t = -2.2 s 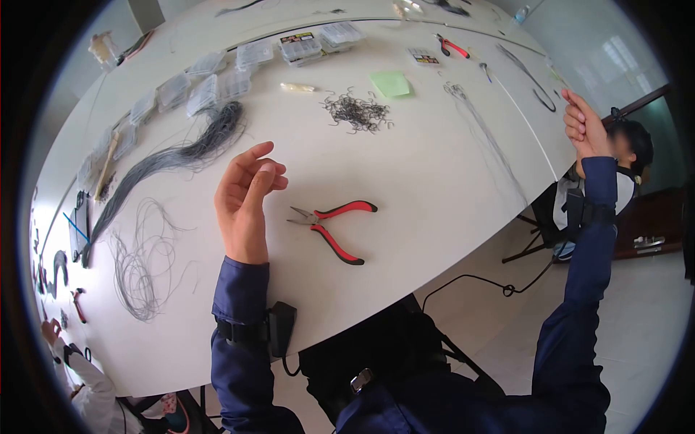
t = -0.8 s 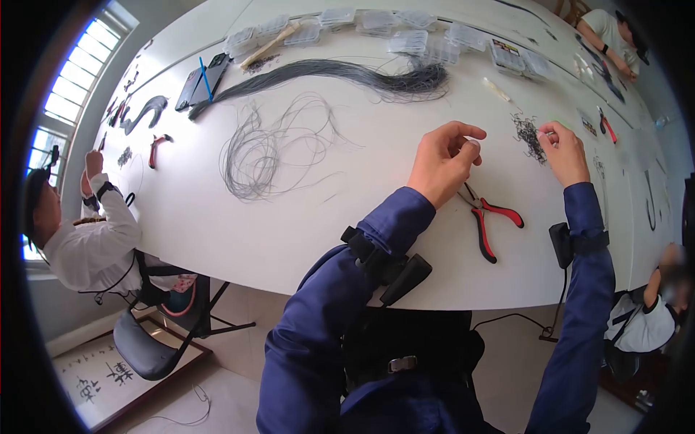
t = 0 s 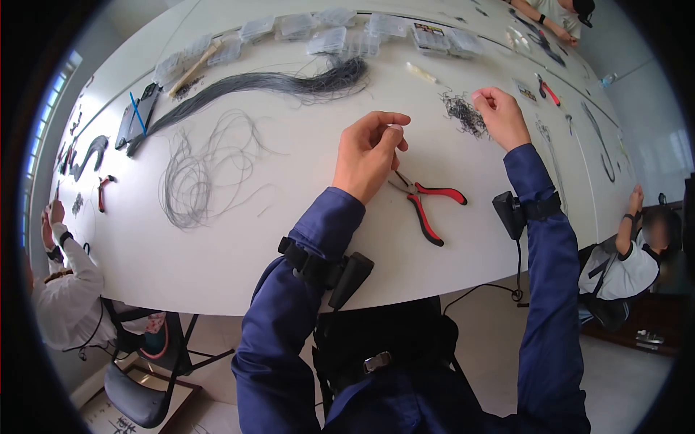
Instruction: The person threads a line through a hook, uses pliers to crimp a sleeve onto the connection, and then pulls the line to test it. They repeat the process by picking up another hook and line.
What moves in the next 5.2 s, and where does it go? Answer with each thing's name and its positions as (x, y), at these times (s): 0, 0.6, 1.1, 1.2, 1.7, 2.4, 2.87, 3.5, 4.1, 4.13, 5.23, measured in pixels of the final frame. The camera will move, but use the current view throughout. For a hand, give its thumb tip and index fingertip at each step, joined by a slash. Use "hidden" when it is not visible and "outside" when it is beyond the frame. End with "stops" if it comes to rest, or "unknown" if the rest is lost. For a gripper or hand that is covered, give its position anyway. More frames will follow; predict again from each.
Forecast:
small dark fishing hook: hidden (463, 105) (413, 120) hidden hidden hidden hidden hidden hidden hidden hidden
thin gray fishing line strand: hidden hidden hidden hidden hidden hidden hidden (242, 203) (237, 211) (238, 210) (287, 178)
left hand: (398, 131)/(407, 124) (397, 131)/(406, 126) (379, 116)/(413, 123) (371, 113)/(406, 120) (362, 110)/(393, 112) (367, 114)/(395, 115) (365, 111)/(394, 115) (387, 152)/(397, 134) (190, 213)/(182, 200) (193, 214)/(184, 200) (187, 212)/(184, 203)
right hand: (473, 97)/(474, 99) (464, 104)/(469, 105) (420, 122)/(414, 126) (412, 124)/(406, 125) outside/(391, 428) outside (286, 273)/(312, 289) (277, 179)/(287, 176) (283, 193)/(295, 189) (282, 194)/(293, 191) (482, 134)/(454, 126)

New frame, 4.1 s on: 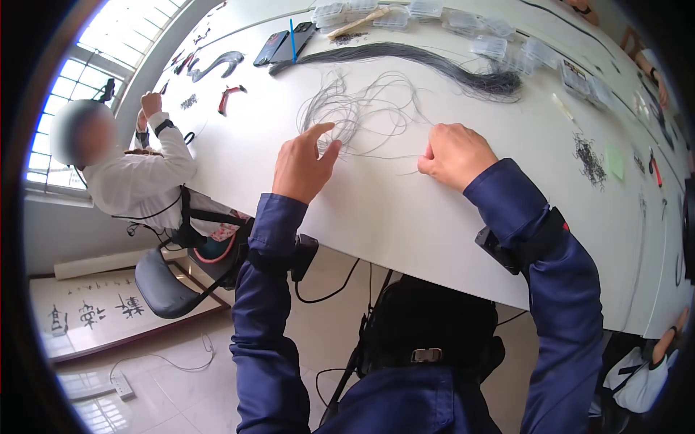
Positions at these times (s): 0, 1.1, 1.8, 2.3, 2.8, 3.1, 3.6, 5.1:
thin gray fishing line strand: (382, 156) (460, 143) (577, 246) (611, 198) stops
left hand: (338, 142)/(331, 128) (328, 139)/(327, 131) (390, 94)/(411, 79) (526, 126)/(529, 108) (541, 134)/(540, 110) (535, 129)/(540, 120) (539, 132)/(539, 132) (538, 129)/(538, 132)
right hand: (429, 159)/(439, 161) (610, 172)/(594, 159) (659, 172)/(652, 160) (552, 136)/(548, 139) (542, 145)/(537, 148) (548, 143)/(543, 148) (555, 138)/(547, 140) (547, 139)/(536, 146)

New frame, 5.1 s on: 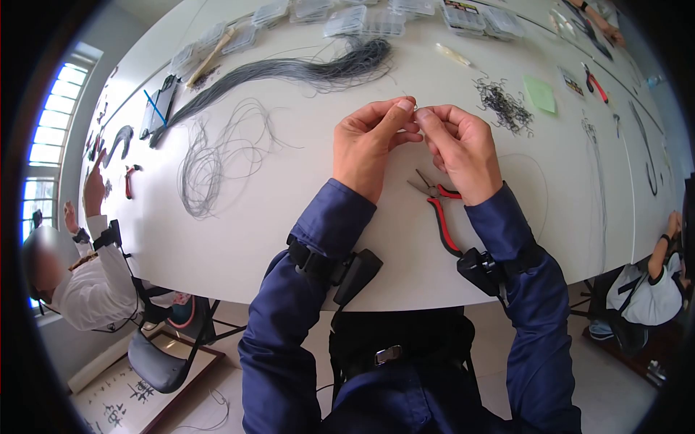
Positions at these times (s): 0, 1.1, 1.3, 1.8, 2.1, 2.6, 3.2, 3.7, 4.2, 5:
small dark fishing hook: (415, 107) (434, 117) (427, 115) (430, 117) (433, 118) (474, 87) (433, 107) (430, 107) (402, 85) (389, 87)
thin gray fishing line strand: (535, 162) (531, 153) (529, 159) (438, 128) (440, 130) (431, 103) (439, 185) (437, 184) (386, 175) (431, 108)
left hand: (405, 104)/(412, 104) (430, 121)/(428, 123) (429, 120)/(425, 125) (430, 120)/(427, 126) (429, 119)/(432, 123) (386, 94)/(401, 99) (424, 114)/(422, 109) (423, 110)/(424, 113) (388, 92)/(406, 99) (370, 90)/(387, 103)
right hand: (421, 112)/(414, 123) (438, 111)/(439, 107) (437, 112)/(437, 109) (440, 114)/(441, 111) (444, 115)/(443, 109) (481, 85)/(478, 83) (441, 105)/(441, 98) (438, 108)/(437, 94) (396, 164)/(395, 160) (483, 85)/(456, 88)

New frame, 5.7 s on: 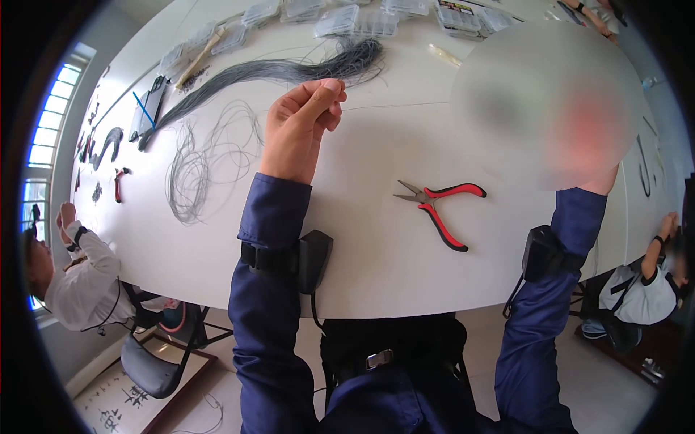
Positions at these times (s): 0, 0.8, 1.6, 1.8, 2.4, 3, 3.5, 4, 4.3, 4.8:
small dark fishing hook: (341, 82) (403, 115) (425, 137) (423, 132) (424, 133) (417, 128) (420, 132) stops
thin gray fishing line strand: (396, 105) (435, 138) (445, 154) (438, 151) (439, 150) (436, 149) (439, 152) (439, 154) (439, 152) (433, 148)
left hand: (333, 84)/(341, 89) (397, 119)/(397, 120) (416, 139)/(410, 134) (413, 136)/(407, 131) (414, 136)/(411, 130) (409, 131)/(403, 124) (411, 137)/(405, 129) (412, 139)/(408, 131) (414, 139)/(409, 132) (414, 140)/(416, 123)
right hand: (605, 100)/(592, 91) (482, 121)/(476, 146) (443, 113)/(433, 109) (447, 119)/(444, 126) (436, 121)/(437, 126) (444, 130)/(453, 130) (439, 126)/(440, 129) (436, 131)/(442, 137) (431, 128)/(432, 139) (430, 131)/(430, 140)

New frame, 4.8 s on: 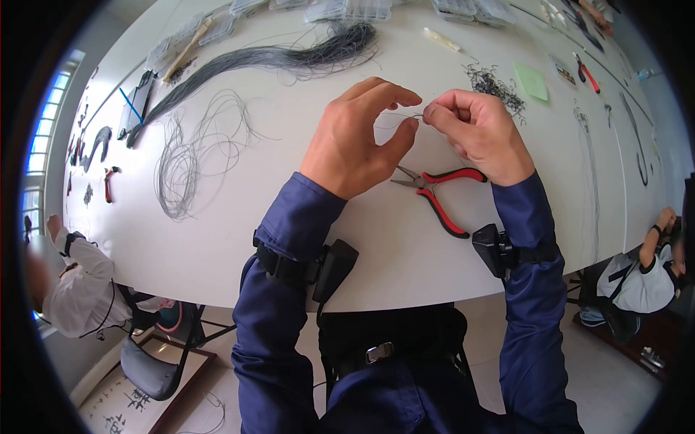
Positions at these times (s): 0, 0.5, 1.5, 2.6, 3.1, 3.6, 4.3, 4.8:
small dark fishing hook: (419, 115) (417, 109) (419, 104) (422, 111) (407, 92) (412, 113) (418, 109) (411, 97)
left hand: (412, 121)/(414, 104) (409, 114)/(403, 110) (409, 110)/(407, 110) (413, 115)/(410, 112) (400, 93)/(401, 98) (404, 118)/(403, 113) (410, 115)/(408, 112) (406, 102)/(402, 99)
right hand: (429, 113)/(428, 122) (437, 104)/(430, 110) (441, 100)/(432, 100) (432, 108)/(424, 119) (424, 102)/(419, 106) (426, 111)/(429, 107) (438, 100)/(435, 107) (428, 107)/(428, 110)

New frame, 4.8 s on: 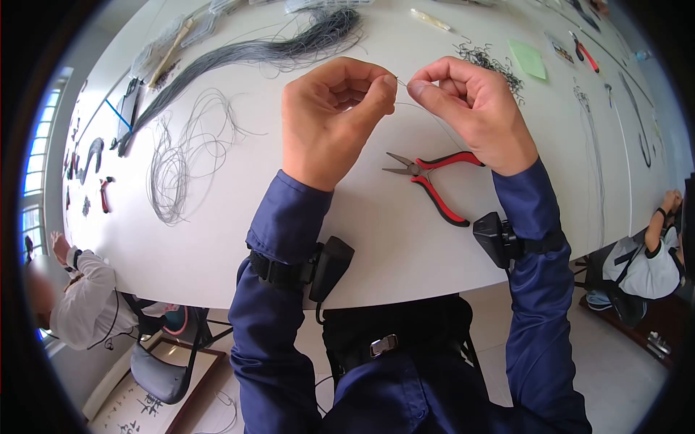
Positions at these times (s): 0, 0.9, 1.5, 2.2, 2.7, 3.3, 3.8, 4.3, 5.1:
small dark fishing hook: (396, 78) (380, 67) (415, 97) (407, 82) (385, 69) (432, 109) (406, 84) (405, 82) (422, 98)
thin gray fishing line strand: (416, 106) (390, 102) (434, 119) (426, 112) (384, 101) (445, 134) (431, 119) (432, 118) (441, 126)
left hand: (390, 85)/(387, 82) (372, 75)/(368, 73) (403, 99)/(402, 92) (397, 89)/(394, 82) (374, 76)/(371, 73) (415, 112)/(414, 105) (398, 91)/(395, 86) (399, 90)/(393, 84) (411, 107)/(408, 99)
right hand: (415, 88)/(417, 91) (409, 98)/(410, 92) (420, 77)/(418, 79) (415, 86)/(409, 90) (402, 105)/(406, 98) (428, 78)/(424, 83) (441, 84)/(435, 88) (438, 75)/(433, 78) (426, 81)/(418, 87)

